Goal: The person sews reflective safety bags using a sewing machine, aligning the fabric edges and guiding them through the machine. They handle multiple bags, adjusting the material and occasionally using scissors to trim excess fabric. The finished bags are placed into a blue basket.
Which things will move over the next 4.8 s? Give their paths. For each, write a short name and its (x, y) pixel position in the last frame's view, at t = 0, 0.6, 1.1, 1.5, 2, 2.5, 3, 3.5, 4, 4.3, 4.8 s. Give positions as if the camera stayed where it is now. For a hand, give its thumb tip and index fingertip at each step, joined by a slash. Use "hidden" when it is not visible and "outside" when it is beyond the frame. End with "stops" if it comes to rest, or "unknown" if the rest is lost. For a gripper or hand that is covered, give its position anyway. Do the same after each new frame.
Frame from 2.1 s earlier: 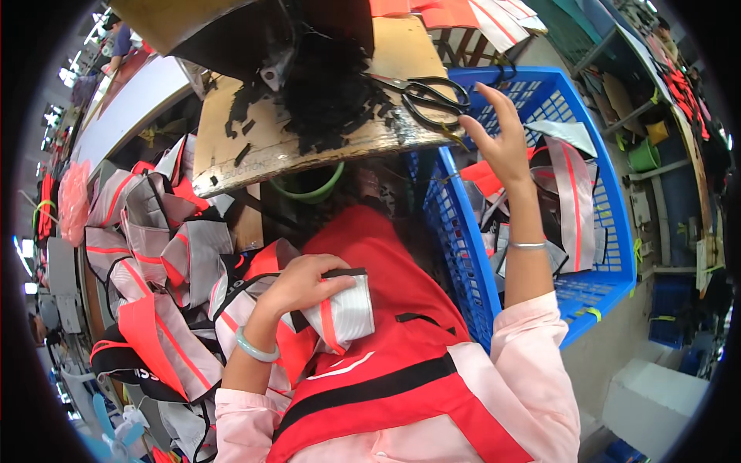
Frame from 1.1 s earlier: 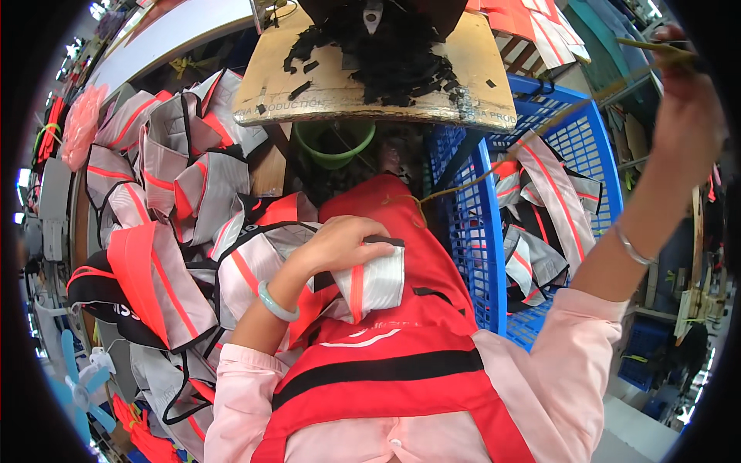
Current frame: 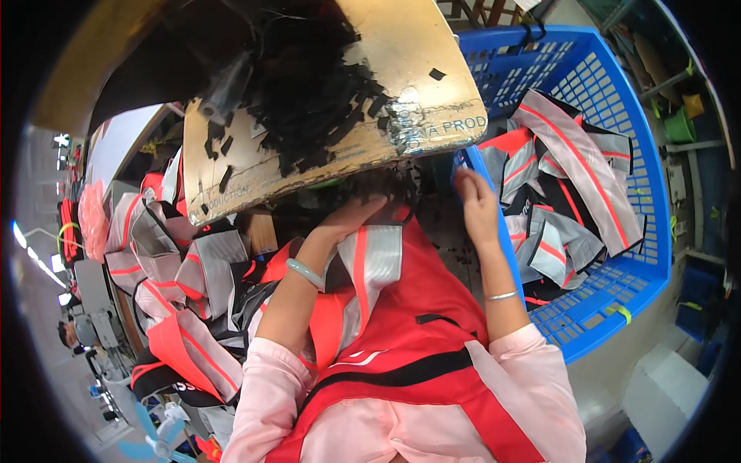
black-handled scissors: hidden hidden hidden (652, 150) (425, 30) (402, 37) stops
grey and orange fabric piece with black binding: (366, 264) (357, 247) (365, 249) (386, 278) (368, 322) (361, 345) (382, 351) (363, 308) (347, 199) (342, 178) (345, 171)
grey and orange fabric piece with black binding: hidden hidden hidden hidden hidden (262, 338) (311, 355) (272, 328) (259, 246) (258, 231) (260, 221)
left hand: (384, 199)/(385, 200) (375, 166)/(373, 154) (380, 180)/(387, 176) (393, 229)/(396, 227) (364, 305)/(363, 287) (342, 325)/(338, 309) (334, 313)/(329, 305) (262, 274)/(261, 254) (250, 175)/(255, 165) (244, 154)/(250, 144) (242, 140)/(247, 129)
right hand: (461, 179)/(452, 172) (433, 116)/(422, 118) (477, 111)/(470, 115) (680, 117)/(674, 106) outside (378, 334)/(380, 319) (351, 323)/(359, 311) (325, 245)/(329, 228) (293, 138)/(301, 136) (283, 116)/(294, 122) (276, 101)/(287, 106)

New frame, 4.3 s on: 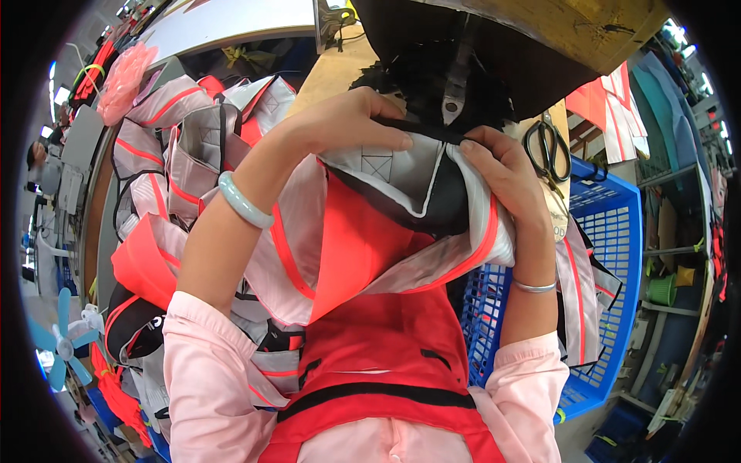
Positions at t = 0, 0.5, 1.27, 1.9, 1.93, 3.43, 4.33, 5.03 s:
grey and orange fabric piece with black binding: (475, 220) (477, 215) (421, 327) (445, 329) (441, 331) (468, 284) (494, 300) hidden
grey and orange fabric piece with black binding: (359, 214) (359, 204) (340, 302) (341, 325) (337, 323) (360, 236) (382, 304) (397, 226)
left hand: (404, 144)/(399, 135) (403, 130)/(399, 121) (459, 262)/(450, 254) (372, 290)/(372, 273) (372, 282)/(373, 264) (391, 146)/(389, 144) (412, 259)/(421, 239) (399, 150)/(397, 139)
right hand: (467, 146)/(459, 152) (470, 132)/(462, 136) (408, 284)/(401, 249) (441, 278)/(446, 271) (446, 279)/(451, 270) (487, 184)/(483, 184) (410, 279)/(428, 255) (470, 177)/(472, 169)

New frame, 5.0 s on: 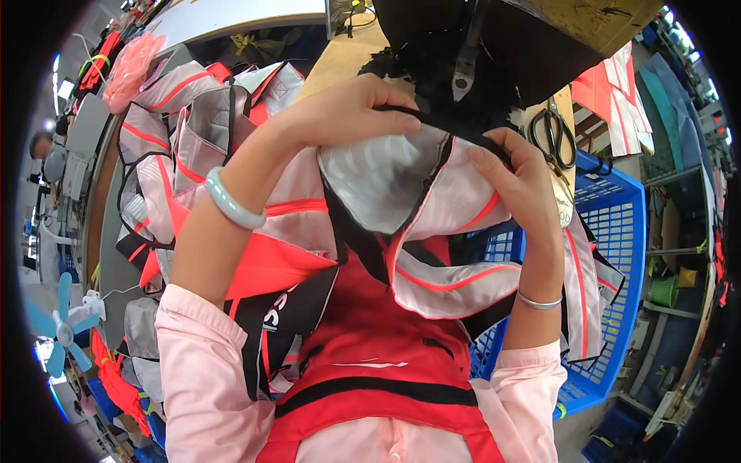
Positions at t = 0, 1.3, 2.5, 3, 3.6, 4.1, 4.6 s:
grey and orange fabric piece with black binding: (405, 203) (409, 249) (484, 338) (482, 422) (517, 397) (495, 283) (483, 229)
grey, black and orange fabric piece: hidden hidden (278, 305) (299, 395) (323, 362) (337, 250) (347, 201)
left hand: (409, 128)/(406, 119) (424, 187)/(439, 175) (387, 322)/(399, 278) (305, 238)/(304, 231) (411, 364)/(418, 344) (381, 206)/(370, 196) (395, 128)/(392, 118)
right hand: (477, 156)/(479, 150) (476, 235)/(484, 172) (527, 296)/(523, 271) (521, 457)/(518, 440) (594, 358)/(592, 349) (552, 217)/(537, 205) (535, 157)/(515, 161)

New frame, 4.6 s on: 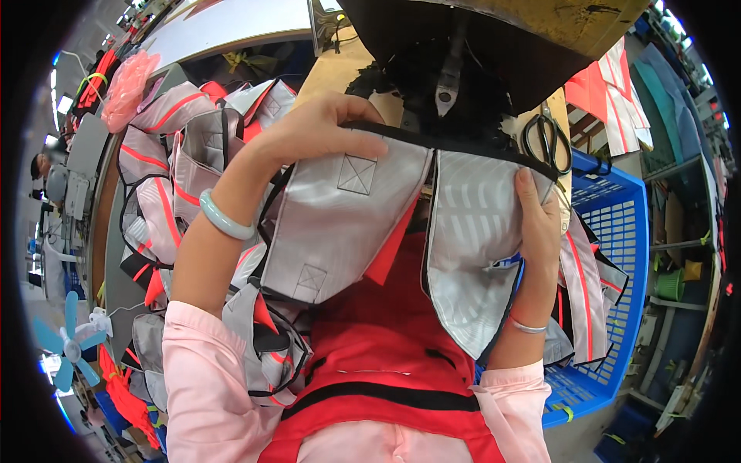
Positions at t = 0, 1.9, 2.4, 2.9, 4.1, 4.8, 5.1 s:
grey and orange fabric piece with black binding: (477, 243) hidden (491, 296) (445, 278) (446, 210) (483, 284) (503, 292)
grey, black and orange fabric piece: (342, 220) (400, 312) (366, 322) (373, 271) (374, 177) (374, 223) (381, 272)
left hand: (382, 148)/(381, 136) (433, 297)/(443, 283) (405, 297)/(420, 261) (384, 266)/(390, 248) (410, 125)/(415, 126) (392, 177)/(396, 163) (389, 228)/(399, 215)

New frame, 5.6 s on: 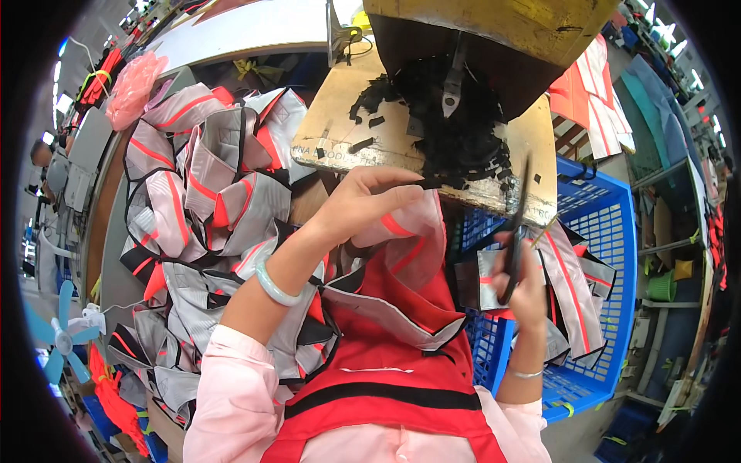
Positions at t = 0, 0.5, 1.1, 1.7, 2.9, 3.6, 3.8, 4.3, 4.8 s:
black-handled scissors: (518, 231) (454, 261) (544, 171) (537, 152) stops
grey and orange fabric piece with black binding: (489, 281) (489, 281) (489, 281) (489, 281) (567, 310) (580, 293) stops
grey, black and orange fabric piece: (399, 255) (404, 263) (394, 223) (404, 237) (401, 297) (457, 282) (456, 286) (426, 275) (431, 289)
left hand: (417, 197)/(424, 186) (429, 217)/(436, 204) (417, 131)/(418, 124) (424, 155)/(423, 146) (426, 304)/(433, 293) (395, 283)/(397, 257) (411, 275)/(428, 238) (398, 246)/(410, 223) (401, 285)/(403, 286)
right hand: (488, 278)/(505, 236) (431, 300)/(456, 258) (541, 181)/(556, 181) (528, 190)/(533, 187) (620, 321)/(633, 317) (502, 259)/(497, 255) (494, 273)/(493, 262) (460, 265)/(459, 240) (458, 279)/(458, 275)

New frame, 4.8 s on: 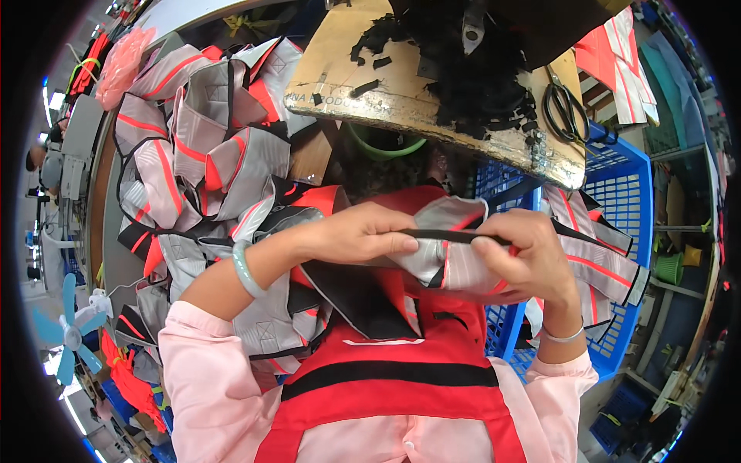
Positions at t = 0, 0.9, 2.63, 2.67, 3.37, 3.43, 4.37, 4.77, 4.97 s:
grey, black and orange fabric piece: (446, 255) (441, 139) (411, 208) (411, 207) (422, 160) (422, 160) (425, 168) (451, 211) (463, 236)
left hand: (412, 250)/(413, 249) (444, 96)/(423, 82) (437, 148)/(433, 130) (437, 147)/(433, 128) (442, 76)/(436, 74) (442, 75)/(436, 72) (439, 97)/(440, 86) (380, 188)/(400, 146) (353, 240)/(376, 206)
right hand: (478, 246)/(477, 241) (493, 92)/(487, 106) (477, 147)/(474, 147) (477, 146)/(474, 145) (472, 77)/(465, 81) (471, 74)/(464, 79) (510, 98)/(503, 86) (478, 199)/(472, 189) (513, 221)/(509, 213)

